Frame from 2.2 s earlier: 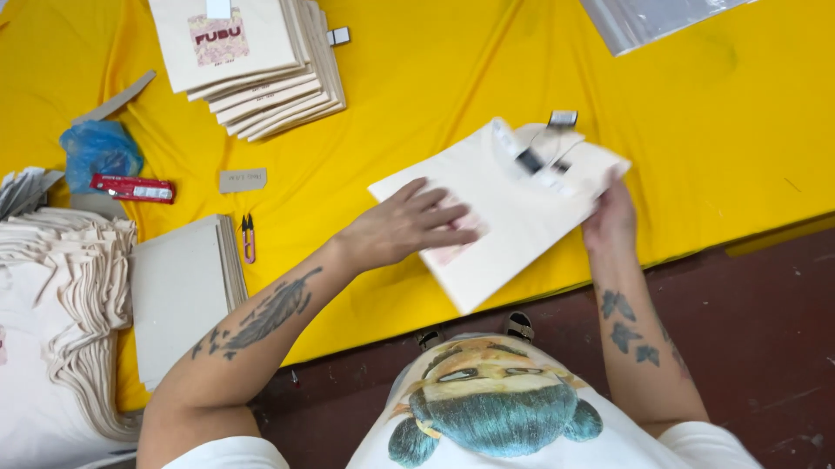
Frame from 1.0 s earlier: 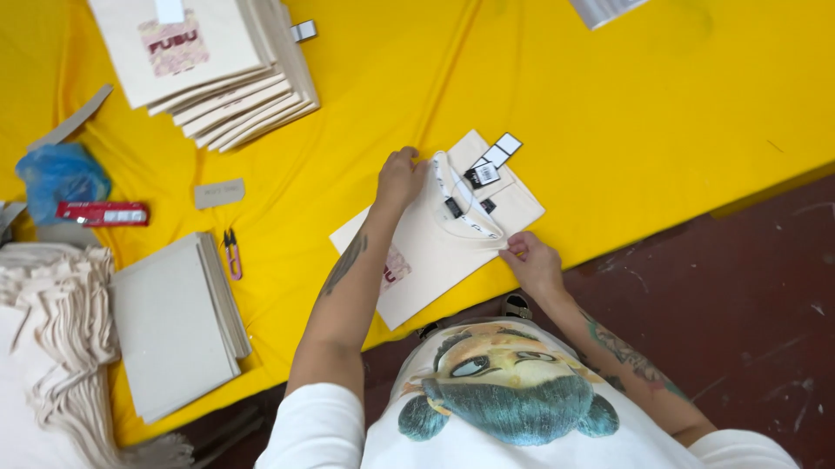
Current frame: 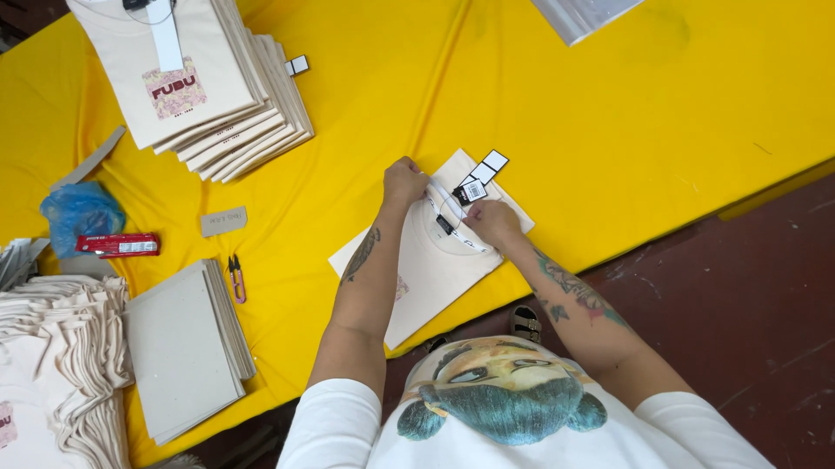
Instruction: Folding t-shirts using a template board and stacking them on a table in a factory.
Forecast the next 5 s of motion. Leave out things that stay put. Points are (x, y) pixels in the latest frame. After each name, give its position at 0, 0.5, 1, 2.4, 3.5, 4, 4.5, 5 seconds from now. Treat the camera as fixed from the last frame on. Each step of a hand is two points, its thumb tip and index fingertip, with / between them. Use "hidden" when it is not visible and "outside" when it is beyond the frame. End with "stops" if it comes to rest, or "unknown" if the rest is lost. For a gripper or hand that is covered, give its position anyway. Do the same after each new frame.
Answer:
folded cream FUBU t-shirt: (433, 253) (426, 253) (426, 237) (430, 247) stops
left hand: (417, 179)/(417, 174) (430, 182)/(430, 179) (492, 242)/(496, 245) (408, 174)/(409, 168) (313, 166)/(326, 172) (248, 268)/(232, 258) (240, 285)/(233, 280) (378, 221)/(381, 207)
right hand: (467, 220)/(468, 220) (472, 215)/(482, 207) (493, 266)/(494, 253) (475, 242)/(463, 236) (429, 247)/(425, 229) (432, 185)/(432, 185) (527, 131)/(524, 130) (481, 190)/(503, 179)

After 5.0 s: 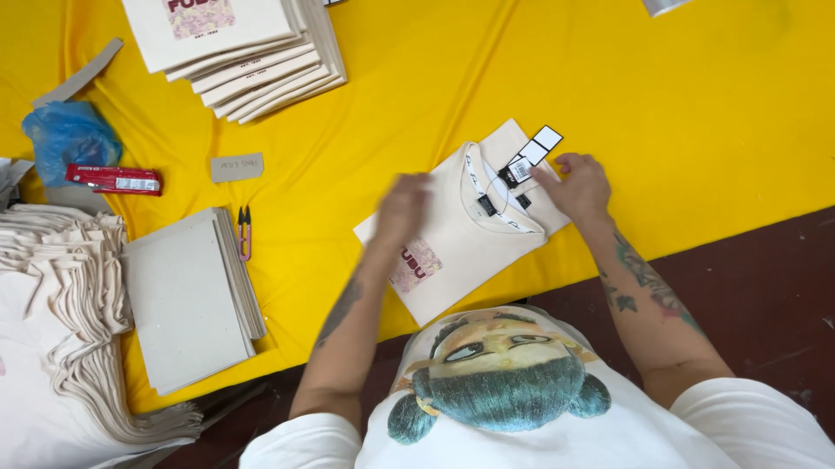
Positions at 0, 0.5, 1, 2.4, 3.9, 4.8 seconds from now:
folded cream FUBU t-shirt: (463, 225) (456, 222) (460, 226) (450, 246) (443, 251) (444, 253)
left hand: (420, 195)/(424, 180) (510, 188)/(503, 167) (431, 236)/(446, 243) (486, 185)/(488, 182) (462, 211)/(474, 210) (460, 156)/(467, 147)
right hand: (534, 174)/(559, 165) (517, 183)/(530, 168) (525, 186)/(525, 174) (490, 193)/(484, 174) (497, 230)/(495, 223) (505, 261)/(506, 247)

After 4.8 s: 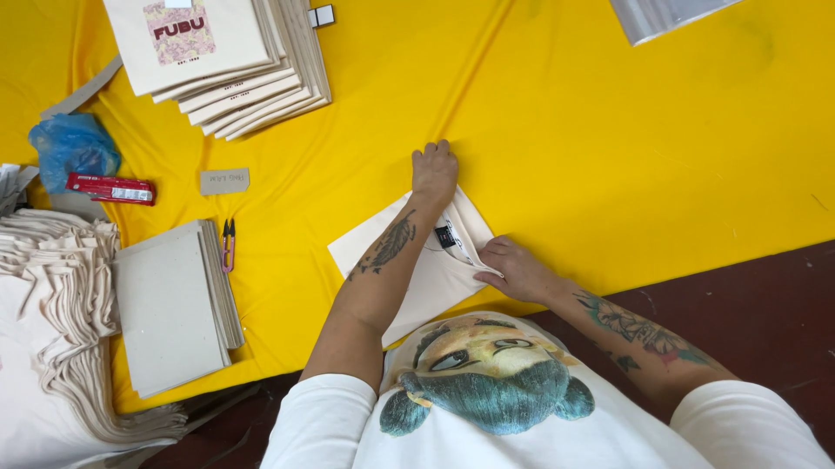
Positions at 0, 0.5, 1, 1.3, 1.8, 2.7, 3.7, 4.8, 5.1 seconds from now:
folded cream FUBU t-shirt: (420, 264) (421, 260) (419, 260) (417, 255) (417, 259) (467, 209) (459, 207) outside outside
left hand: (439, 170)/(447, 161) (434, 177)/(437, 168) (440, 179)/(442, 161) (395, 189)/(399, 183) (410, 223)/(399, 203) (383, 189)/(382, 188) (384, 226)/(376, 218) outside (93, 152)/(89, 143)
right hand: (474, 276)/(477, 262) (459, 243)/(451, 252) (456, 203)/(448, 201) (445, 180)/(439, 171) (485, 285)/(498, 249) (424, 277)/(421, 242) (501, 186)/(522, 162) outside (395, 4)/(405, 11)

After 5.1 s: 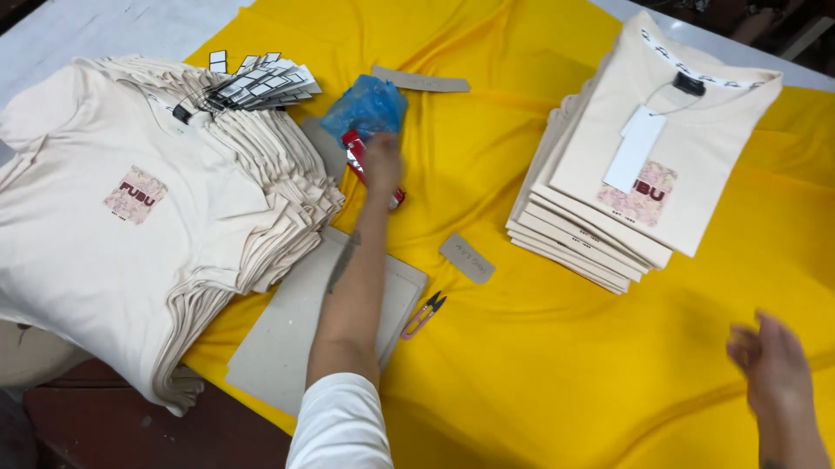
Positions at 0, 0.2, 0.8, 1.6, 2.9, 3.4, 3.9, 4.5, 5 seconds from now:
red snack packet: (365, 164) (365, 164) (446, 221) (439, 370) (424, 382) (449, 319) (376, 151) stops
left hand: (391, 147)/(394, 136) (356, 164)/(363, 159) (450, 230)/(452, 220) (447, 389)/(436, 388) outside (439, 348)/(439, 322) (310, 266)/(306, 277) (260, 458)/(271, 449) (272, 456)/(280, 441)
right hand: (765, 314)/(754, 314) (688, 410)/(670, 428) (525, 368)/(531, 347) (460, 410)/(453, 398) (439, 437)/(431, 419) (458, 405)/(453, 387) (511, 437)/(497, 444) outside outside

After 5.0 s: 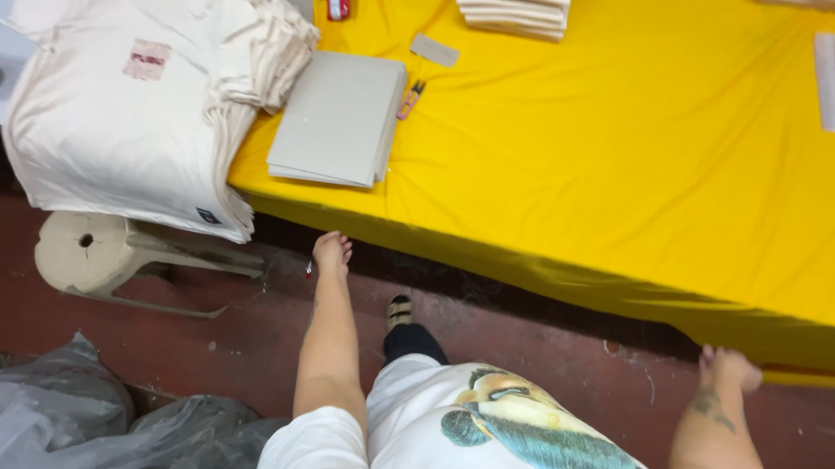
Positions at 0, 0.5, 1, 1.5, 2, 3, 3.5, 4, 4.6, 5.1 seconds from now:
unfolded cream FUBU t-shirt: (117, 91) (117, 91) (124, 87) (112, 75) (343, 295) (802, 445) (632, 418) (648, 207) (597, 177) (600, 184)
left hand: (335, 237)/(338, 229) (216, 119)/(204, 111) (218, 90)/(217, 90) (59, 44)/(64, 42) (317, 255)/(320, 220) (622, 320)/(616, 314) (473, 276)/(489, 272) (479, 65)/(487, 52) (473, 111)/(457, 102) (442, 201)/(421, 183)
right hand: (710, 382)/(723, 374) (536, 307)/(535, 300) (388, 230)/(396, 224) (235, 143)/(255, 103) (379, 208)/(370, 225) outside outside/(781, 466) outside (789, 214)/(797, 231) (732, 287)/(750, 292)

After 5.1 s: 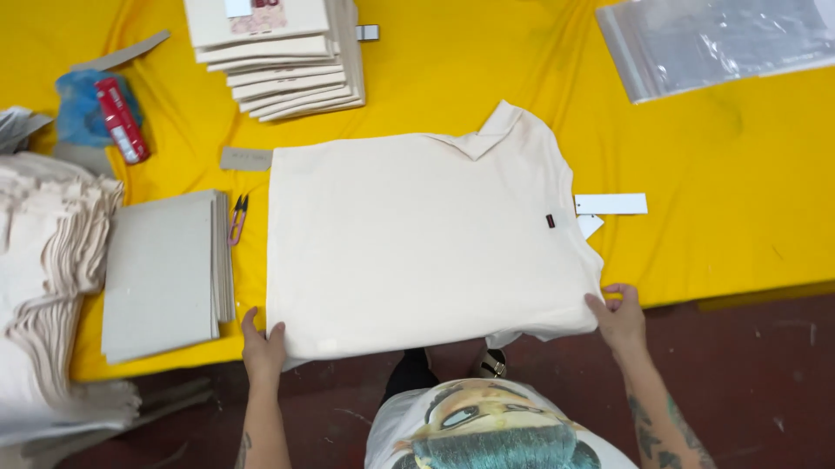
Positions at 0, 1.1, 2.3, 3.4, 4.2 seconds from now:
grey cardboard template board: (160, 274) (168, 272) (512, 241) (528, 229) (529, 231)
left hand: (276, 324)/(252, 311) (222, 273)/(197, 269) (537, 203)/(538, 179) (551, 188)/(562, 167) (552, 191)/(566, 168)
right hand: (589, 295)/(608, 292) (532, 276)/(547, 251) (565, 263)/(568, 255) (525, 237)/(530, 213) (516, 233)/(526, 208)

